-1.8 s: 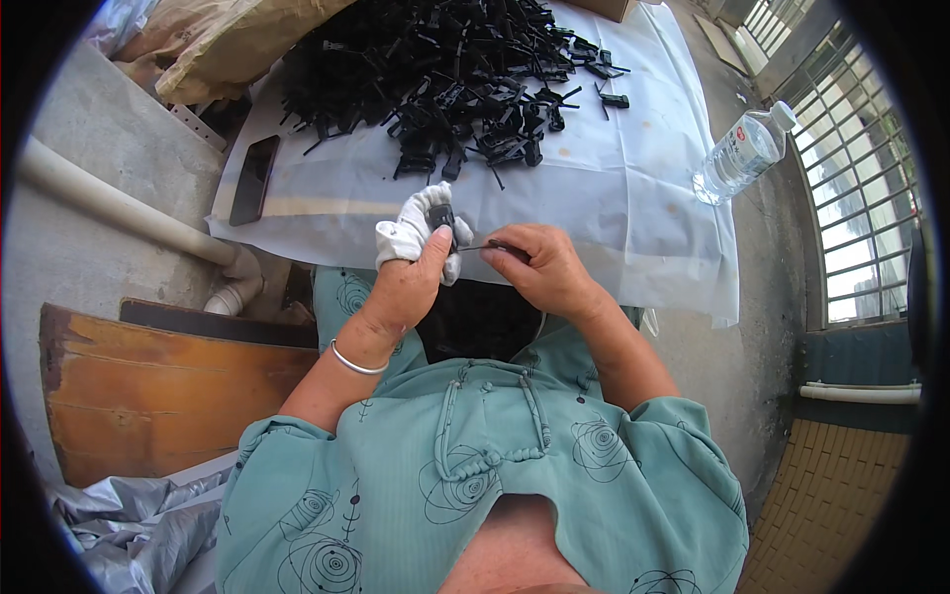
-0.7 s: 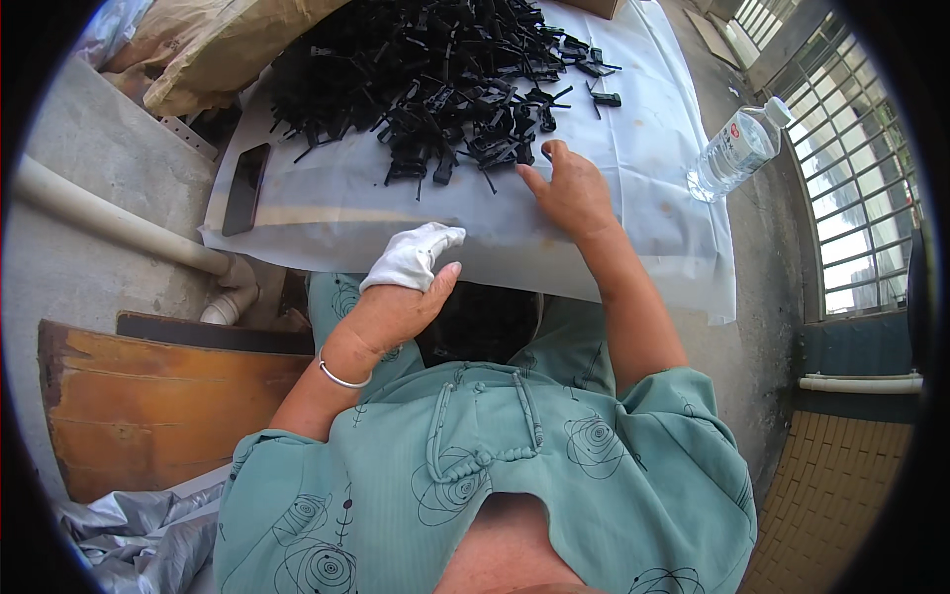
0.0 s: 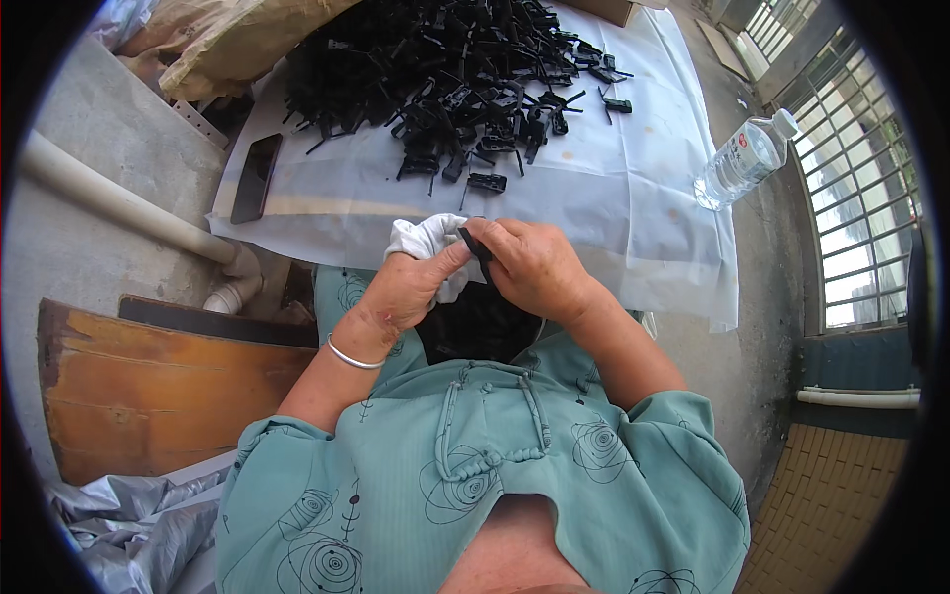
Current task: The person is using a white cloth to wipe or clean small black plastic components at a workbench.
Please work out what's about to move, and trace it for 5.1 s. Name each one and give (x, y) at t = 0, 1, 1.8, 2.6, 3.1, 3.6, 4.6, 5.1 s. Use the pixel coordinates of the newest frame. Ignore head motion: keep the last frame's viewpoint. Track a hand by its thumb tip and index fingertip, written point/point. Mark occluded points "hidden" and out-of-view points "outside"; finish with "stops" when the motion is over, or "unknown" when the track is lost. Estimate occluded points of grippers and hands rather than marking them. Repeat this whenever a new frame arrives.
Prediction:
small trimming knife: hidden hidden hidden (493, 244) (503, 227) (502, 238) (496, 241) (493, 242)
black plastic component: (475, 247) (468, 237) (459, 248) (455, 244) (452, 262) hidden hidden hidden
black plastic component: (487, 183) (487, 183) (487, 183) (487, 183) (487, 183) (478, 244) (458, 237) (453, 239)
left hand: (469, 242)/(476, 229) (465, 250)/(467, 227) (461, 256)/(465, 228) (460, 260)/(476, 231) (456, 263)/(458, 228) (468, 256)/(476, 225) (463, 250)/(459, 221) (455, 251)/(467, 220)
right hand: (496, 255)/(469, 228) (473, 247)/(480, 253) (468, 245)/(479, 263) (475, 249)/(482, 240) (477, 237)/(489, 239) (490, 258)/(486, 230) (463, 235)/(466, 258) (465, 249)/(470, 246)

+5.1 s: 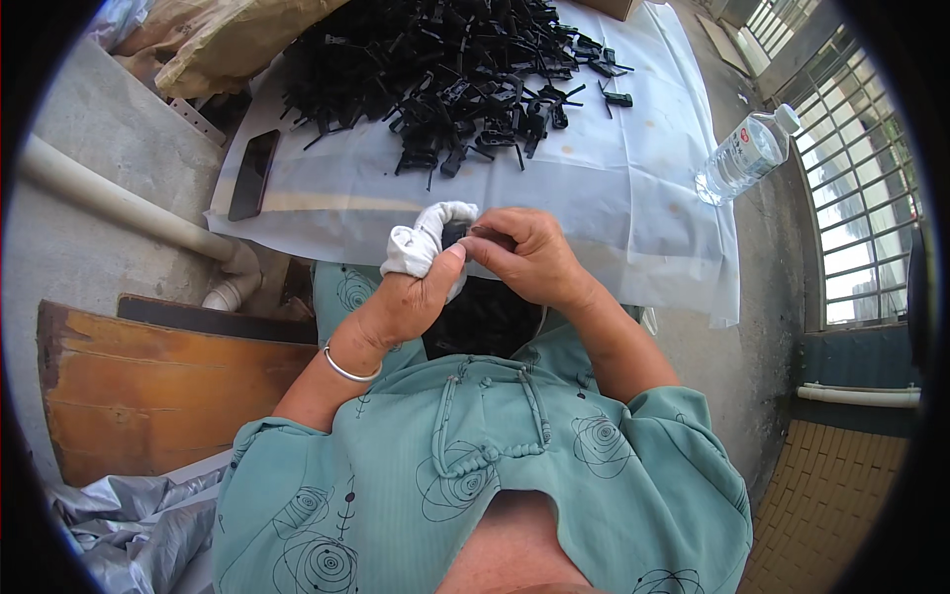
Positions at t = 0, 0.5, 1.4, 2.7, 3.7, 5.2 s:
small trimming knife: (494, 238) (501, 236) (513, 233) hidden hidden (505, 252)
black plastic component: hidden hidden (485, 242) (476, 234) (465, 244) (466, 251)
left hand: (457, 247)/(469, 215) (451, 246)/(458, 221) (481, 253)/(491, 218) (463, 231)/(459, 214) (469, 259)/(466, 229) (472, 267)/(483, 235)
right hand: (467, 244)/(472, 242) (456, 241)/(465, 255) (491, 250)/(478, 236) (454, 276)/(469, 273) (473, 242)/(487, 256) (480, 251)/(490, 260)

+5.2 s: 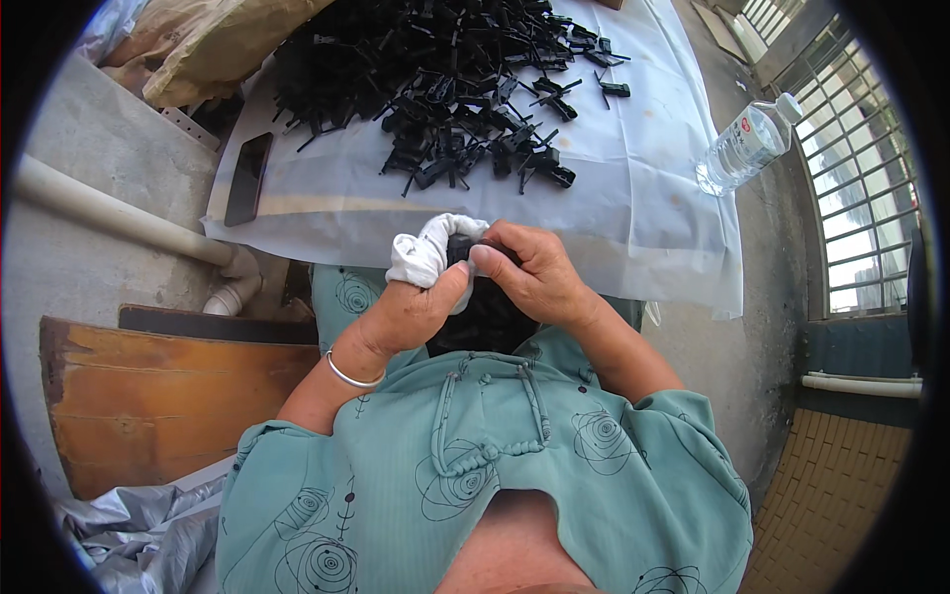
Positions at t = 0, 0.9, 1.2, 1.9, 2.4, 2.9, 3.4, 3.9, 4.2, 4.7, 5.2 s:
small trimming knife: (500, 249) (520, 247) (526, 246) hidden hidden (499, 242) hidden hidden hidden hidden hidden
black plastic component: (558, 174) (542, 194) (493, 261) (461, 237) (454, 244) (440, 231) (450, 242) (449, 239) (456, 252) hidden hidden
black plastic component: hidden hidden (505, 172) (505, 172) (505, 172) (505, 172) (505, 172) (505, 172) (505, 172) (469, 208) (461, 221)
left hand: (467, 266)/(477, 233) (466, 246)/(473, 218) (469, 232)/(477, 216) (463, 258)/(468, 224) (460, 252)/(459, 221) (447, 243)/(452, 203) (457, 258)/(466, 234) (455, 255)/(463, 225) (459, 267)/(461, 235) (463, 221)/(465, 206) (458, 235)/(447, 209)
right hand: (474, 249)/(486, 257) (548, 204)/(563, 188) (522, 267)/(525, 251) (481, 236)/(495, 242) (461, 235)/(462, 256) (475, 247)/(480, 237) (466, 247)/(480, 261) (464, 245)/(473, 260) (470, 250)/(481, 261) (517, 243)/(514, 239) (498, 268)/(497, 265)

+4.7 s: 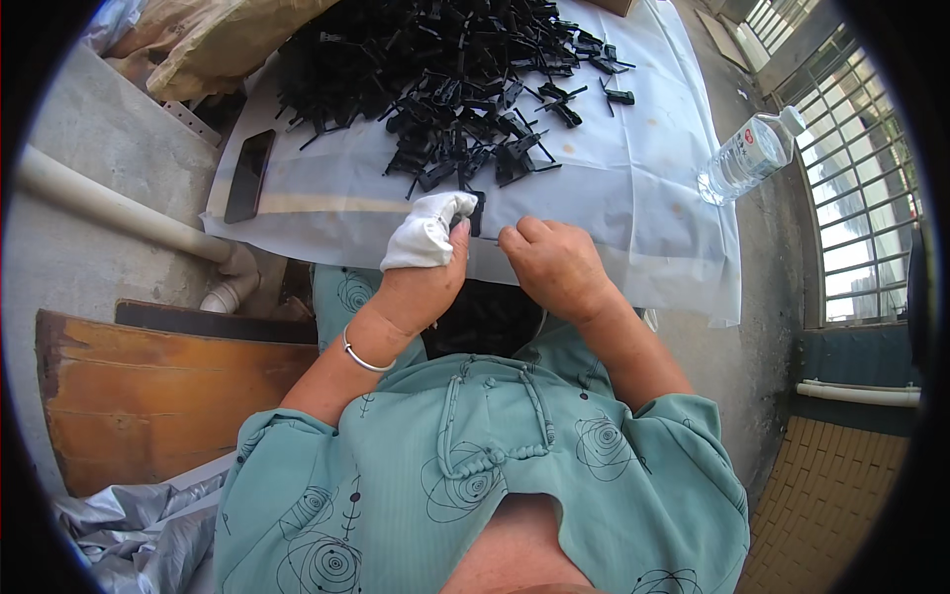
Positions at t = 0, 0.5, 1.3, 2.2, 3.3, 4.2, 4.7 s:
small trimming knife: hidden hidden (505, 256) hidden hidden hidden (504, 230)
black plastic component: (473, 212) (466, 225) (476, 241) (457, 235) (455, 246) hidden hidden
left hand: (467, 226)/(469, 210) (461, 239)/(451, 212) (466, 259)/(477, 230) (456, 247)/(450, 222) (461, 263)/(467, 232) (468, 236)/(467, 222) (470, 250)/(474, 230)
right hand: (520, 248)/(517, 245) (501, 272)/(500, 270) (491, 256)/(495, 260) (464, 237)/(460, 257) (462, 250)/(472, 261) (481, 254)/(486, 243) (483, 226)/(495, 231)

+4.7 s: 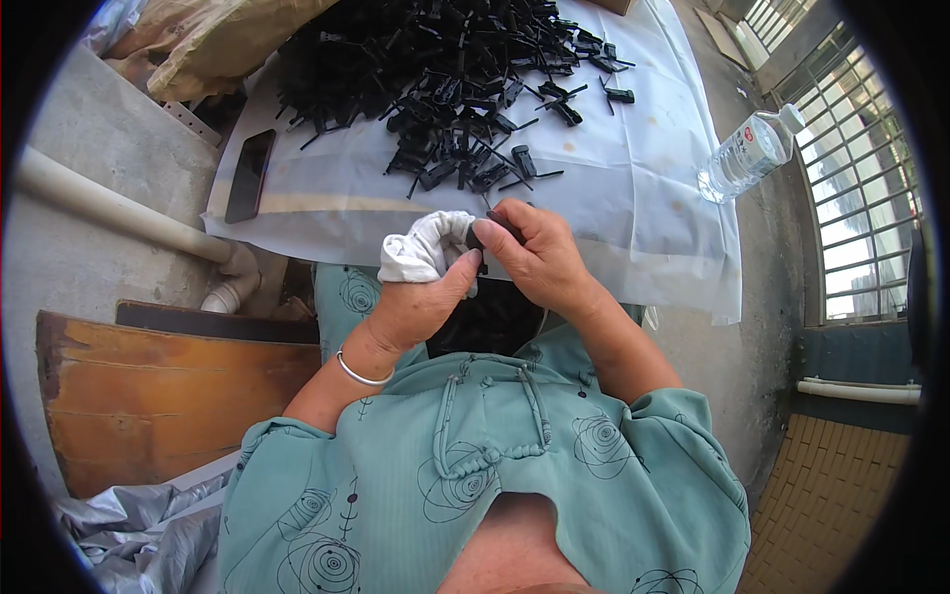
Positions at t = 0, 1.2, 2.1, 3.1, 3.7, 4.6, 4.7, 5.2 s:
small trimming knife: (506, 229) (497, 245) hidden (493, 277) (499, 265) (508, 246) (497, 258) hidden
black plastic component: (477, 236) (442, 224) (457, 250) hidden hidden hidden hidden hidden
black plastic component: (520, 216) (520, 216) (520, 216) (472, 242) (471, 241) (442, 231) (442, 228) (454, 245)
left hand: (472, 249)/(476, 229) (453, 241)/(446, 218) (463, 267)/(473, 239) (457, 231)/(465, 225) (471, 256)/(471, 231) (450, 240)/(456, 208) (443, 234)/(454, 201) (459, 261)/(467, 235)
right hand: (485, 225)/(497, 230) (482, 254)/(484, 251) (476, 262)/(485, 272) (485, 286)/(493, 278) (478, 244)/(485, 256) (488, 255)/(488, 246) (489, 263)/(490, 256) (475, 256)/(482, 264)

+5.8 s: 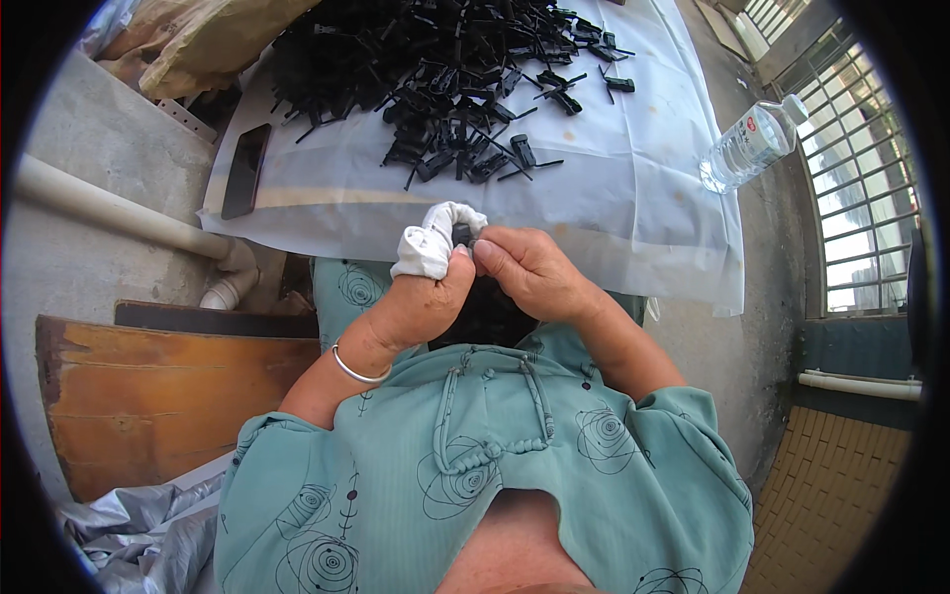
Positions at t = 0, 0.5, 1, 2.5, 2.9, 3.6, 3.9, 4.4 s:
small trimming knife: hidden hidden (537, 231) (497, 226) hidden hidden hidden hidden
black plastic component: (488, 166) (488, 166) (496, 273) (446, 212) (463, 232) (457, 241) hidden hidden
black plastic component: (522, 150) (522, 150) (522, 150) (522, 150) (522, 150) (522, 150) (522, 150) (460, 216)
left hand: (468, 255)/(475, 226) (460, 249)/(467, 219) (477, 284)/(496, 266) (456, 225)/(449, 198) (464, 248)/(477, 220) (464, 255)/(469, 228) (468, 256)/(474, 225) (451, 215)/(457, 201)
right hand: (477, 245)/(483, 265) (518, 193)/(526, 196) (528, 233)/(537, 239) (482, 234)/(482, 236) (478, 247)/(480, 231) (467, 242)/(473, 252) (544, 162)/(552, 160) (481, 248)/(491, 231)

